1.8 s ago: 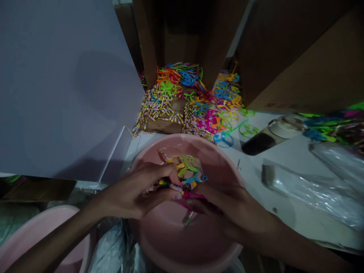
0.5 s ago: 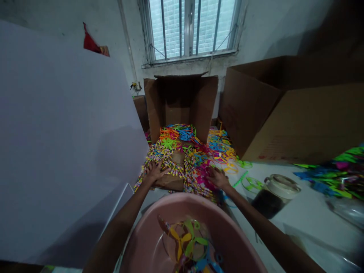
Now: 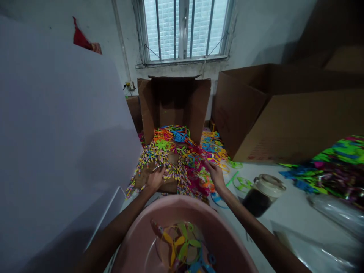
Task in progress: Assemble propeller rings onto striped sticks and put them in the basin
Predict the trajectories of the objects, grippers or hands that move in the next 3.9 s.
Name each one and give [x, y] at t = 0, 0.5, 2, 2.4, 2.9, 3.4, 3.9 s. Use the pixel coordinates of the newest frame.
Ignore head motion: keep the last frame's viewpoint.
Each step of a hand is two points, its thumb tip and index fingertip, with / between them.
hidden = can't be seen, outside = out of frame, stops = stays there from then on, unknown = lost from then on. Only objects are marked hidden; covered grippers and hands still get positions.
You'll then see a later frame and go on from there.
magenta propeller ring: [205, 168] [194, 181] outside outside [200, 253] stops
magenta propeller ring: hidden hidden hidden hidden hidden [197, 178] [193, 204]
striped stick: hidden hidden [180, 270] outside hidden hidden hidden
striped stick: hidden hidden outside outside [146, 216] [154, 205] [169, 203]
left hand: [165, 176]/[164, 170] [158, 163]/[156, 163] outside outside [160, 214]/[153, 227] [163, 204]/[160, 214] [182, 207]/[181, 215]
right hand: [202, 161]/[200, 164] [192, 174]/[193, 171] outside outside [197, 184]/[196, 177] [193, 168]/[194, 168] [195, 199]/[193, 191]

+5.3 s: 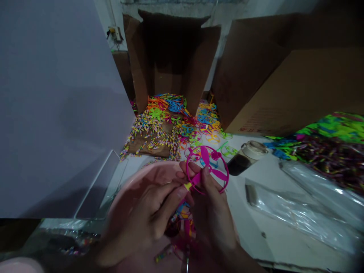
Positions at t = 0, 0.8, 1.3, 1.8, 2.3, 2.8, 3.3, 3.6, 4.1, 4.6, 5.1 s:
magenta propeller ring: [207, 170] [211, 177] [164, 231] stops
orange propeller ring: hidden hidden hidden hidden [189, 162] [185, 163] [186, 168] [187, 172] [188, 179] [188, 182] [190, 183]
striped stick: hidden hidden hidden hidden [156, 171] [156, 173] [155, 177] [156, 174] [156, 178] stops
left hand: [187, 190]/[189, 207] [186, 194]/[190, 206] [159, 182]/[160, 178] [164, 199]/[165, 198] [164, 172]/[162, 163] [168, 173]/[166, 167] [164, 177]/[167, 171] [161, 173]/[163, 170] [161, 177]/[165, 180] [164, 178]/[165, 184] [156, 180]/[158, 178]
right hand: [202, 167]/[189, 165] [197, 176]/[187, 172] [193, 169]/[190, 154] [203, 143]/[203, 146] [191, 158]/[192, 154] [182, 164]/[183, 158] [181, 168]/[185, 168] [180, 170]/[181, 164] [179, 175]/[178, 169] [175, 180]/[178, 178] [179, 177]/[179, 174]

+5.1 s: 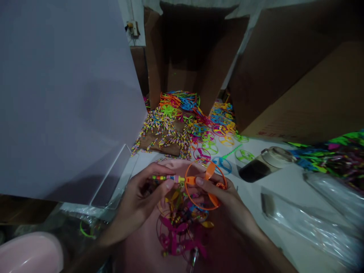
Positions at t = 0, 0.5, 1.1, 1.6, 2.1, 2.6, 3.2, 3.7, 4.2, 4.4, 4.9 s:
orange propeller ring: [205, 185] [208, 190] [206, 182] [186, 200] stops
blue propeller ring: [222, 165] [222, 165] [222, 165] [219, 165] [214, 171] [213, 165] [221, 176] [227, 181] [228, 176] [267, 167] [231, 177]
striped stick: [168, 178] [170, 186] [171, 179] [163, 198] hidden hidden hidden hidden hidden hidden hidden
striped stick: hidden hidden hidden [137, 177] [162, 184] [193, 192] [194, 197] [193, 199] [193, 199] [188, 203] [193, 206]
left hand: [172, 179]/[173, 177] [169, 190]/[173, 187] [156, 172]/[159, 170] [154, 173]/[155, 174] unknown
right hand: [196, 178]/[195, 176] [195, 185]/[194, 182] [200, 179]/[193, 169] [211, 162]/[219, 156] [220, 156]/[205, 160] [211, 160]/[197, 155] [215, 170]/[198, 165] [212, 179]/[199, 178] [226, 171]/[208, 167] [256, 162]/[238, 157] [228, 172]/[209, 165]

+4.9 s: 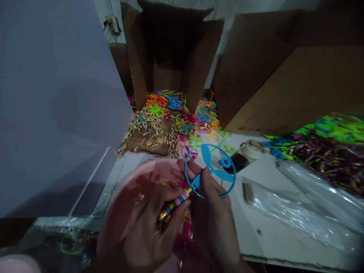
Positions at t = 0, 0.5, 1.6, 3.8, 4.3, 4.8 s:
blue propeller ring: [210, 171] [211, 170] hidden [188, 205] stops
magenta propeller ring: hidden hidden hidden [192, 153] [190, 137] [188, 149]
striped stick: [175, 203] [169, 210] [184, 194] hidden hidden hidden
left hand: [182, 199]/[182, 195] [173, 208]/[181, 203] [175, 200]/[185, 195] [170, 130]/[167, 129] [159, 123]/[160, 126] [171, 133]/[167, 142]

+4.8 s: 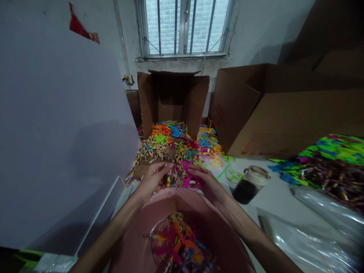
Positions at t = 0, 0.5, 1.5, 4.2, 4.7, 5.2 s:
magenta propeller ring: [192, 177] [195, 211] [201, 222] hidden hidden hidden
green propeller ring: hidden [200, 175] [200, 175] [190, 201] [194, 225] [195, 231]
striped stick: [169, 178] [163, 207] [171, 217] hidden hidden hidden
striped stick: hidden hidden hidden [165, 186] [165, 201] [164, 208]
left hand: [177, 163]/[173, 171] [178, 191]/[174, 190] [180, 226]/[174, 227] [171, 185]/[171, 184] [174, 201]/[175, 204] [177, 207]/[176, 215]
right hand: [191, 176]/[191, 170] [185, 201]/[184, 196] [190, 225]/[188, 224] [187, 190]/[187, 190] [181, 215]/[180, 216] [182, 222]/[180, 224]

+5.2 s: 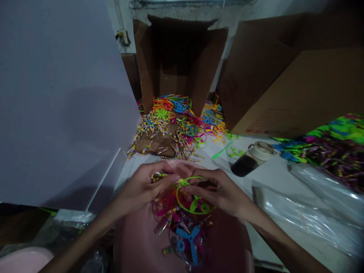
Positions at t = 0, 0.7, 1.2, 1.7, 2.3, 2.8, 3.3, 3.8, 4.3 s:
green propeller ring: [196, 196] [190, 207] [190, 202] [195, 202] [195, 202] [195, 202] [195, 202] [195, 202] hidden
green propeller ring: hidden hidden hidden hidden [198, 144] [209, 141] [196, 145] [194, 173] [198, 188]
striped stick: [166, 177] [164, 184] [166, 183] [177, 203] [177, 203] [177, 203] [177, 203] [177, 203] hidden
striped stick: hidden hidden hidden hidden [141, 164] [138, 161] [136, 147] [174, 158] [172, 167]
left hand: [180, 175]/[179, 182] [177, 186]/[171, 193] [176, 182]/[173, 187] [148, 138]/[146, 146] [148, 155]/[146, 158] [145, 154]/[144, 161] [151, 141]/[147, 151] [174, 148]/[165, 153] [184, 167]/[180, 169]
right hand: [185, 188]/[183, 190] [178, 196]/[174, 197] [176, 192]/[172, 191] [190, 146]/[189, 147] [194, 144]/[197, 142] [211, 131]/[206, 136] [197, 140]/[199, 143] [187, 163]/[195, 168] [187, 182]/[188, 183]

